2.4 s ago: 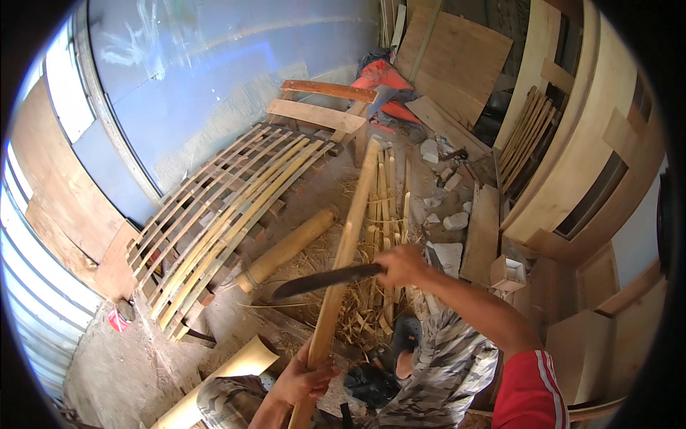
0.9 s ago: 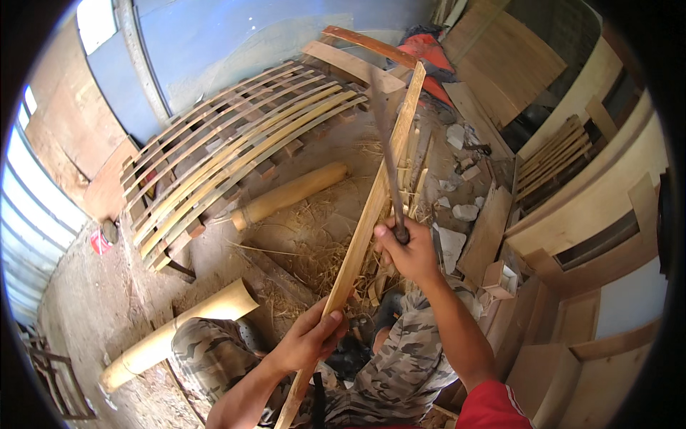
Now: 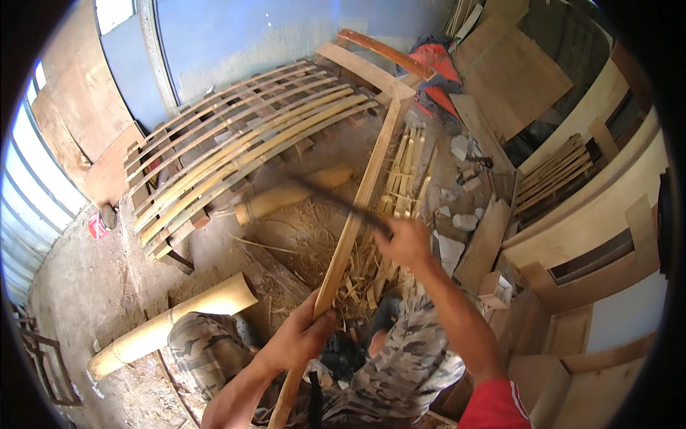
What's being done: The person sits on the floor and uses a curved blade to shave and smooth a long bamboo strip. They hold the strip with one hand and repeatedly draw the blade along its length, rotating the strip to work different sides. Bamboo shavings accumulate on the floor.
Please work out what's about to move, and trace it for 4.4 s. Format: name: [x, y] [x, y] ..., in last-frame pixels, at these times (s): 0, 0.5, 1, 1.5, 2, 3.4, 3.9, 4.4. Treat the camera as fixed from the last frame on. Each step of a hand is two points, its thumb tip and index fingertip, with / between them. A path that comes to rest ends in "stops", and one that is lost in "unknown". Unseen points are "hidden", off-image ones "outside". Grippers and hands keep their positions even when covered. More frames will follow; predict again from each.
long flat bamboo strip: [341, 255] [334, 257] [333, 252] [337, 245] [335, 242] [332, 251] [332, 247] [339, 246]
dark curved machete: [343, 204] [323, 231] [327, 207] [327, 248] [451, 164] [320, 230] [309, 259] [363, 187]
left hand: [334, 316]/[338, 292] [331, 307]/[335, 282] [328, 302]/[334, 280] [331, 302]/[338, 276] [317, 284]/[333, 288] [317, 285]/[322, 265] [315, 281]/[325, 267] [311, 276]/[328, 271]
right hand: [375, 241]/[379, 236] [367, 249]/[369, 240] [369, 237]/[375, 234] [377, 241]/[382, 233] [425, 199]/[422, 214] [370, 249]/[372, 242] [357, 255]/[360, 244] [386, 218]/[392, 211]

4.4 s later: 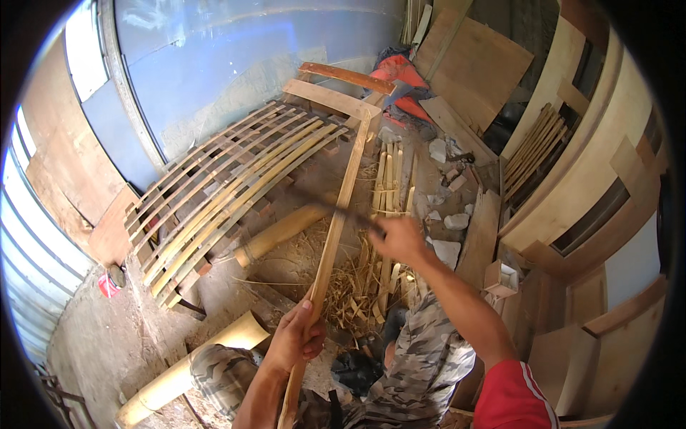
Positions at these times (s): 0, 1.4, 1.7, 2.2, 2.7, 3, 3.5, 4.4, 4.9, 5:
long flat bamboo strip: [325, 268] [333, 264] [335, 265] [339, 254] [360, 260] [362, 261] [365, 270] [317, 274] stops
dark curved machete: [343, 212] [355, 184] [373, 178] [426, 183] [416, 155] [413, 156] [422, 162] [300, 300] [321, 227] [299, 292]
left hand: [304, 298]/[320, 292] [309, 299]/[327, 306] [310, 305]/[326, 312] [315, 308]/[322, 293] [332, 326]/[343, 316] [328, 325]/[351, 333] [330, 322]/[361, 336] [324, 329]/[329, 324] stops
right hand: [370, 236]/[374, 228] [378, 221]/[381, 215] [389, 210]/[395, 206] [414, 191]/[415, 206] [400, 181]/[394, 186] [388, 196]/[393, 194] [396, 192]/[402, 192] [358, 291]/[355, 280] [360, 253]/[364, 246] [355, 276]/[357, 269]

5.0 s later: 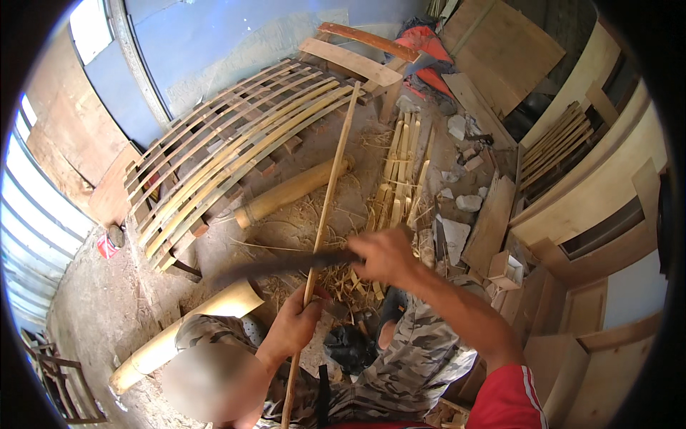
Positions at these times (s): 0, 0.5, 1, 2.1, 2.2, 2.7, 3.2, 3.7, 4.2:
long flat bamboo strip: [318, 247] [319, 252] [313, 250] [326, 252] [329, 257] [322, 261] [351, 265] [343, 277] [349, 277]
dark curved machete: [296, 263] [318, 198] [315, 205] [360, 169] [378, 142] [399, 151] [432, 111] [409, 115] [426, 124]
left hand: [321, 306]/[326, 301] [319, 305]/[325, 302] [316, 298]/[321, 297] [315, 323]/[321, 317] [316, 327]/[323, 321] [302, 345]/[308, 341] [309, 370]/[310, 372] [327, 314]/[345, 309] [346, 293]/[359, 285]
right hand: [358, 250]/[361, 243] [366, 224]/[370, 215] [363, 225]/[368, 216] [392, 184]/[396, 180] [403, 177]/[408, 171] [413, 172]/[418, 175] [420, 139]/[404, 147] [389, 166]/[387, 177] [401, 169]/[396, 175]

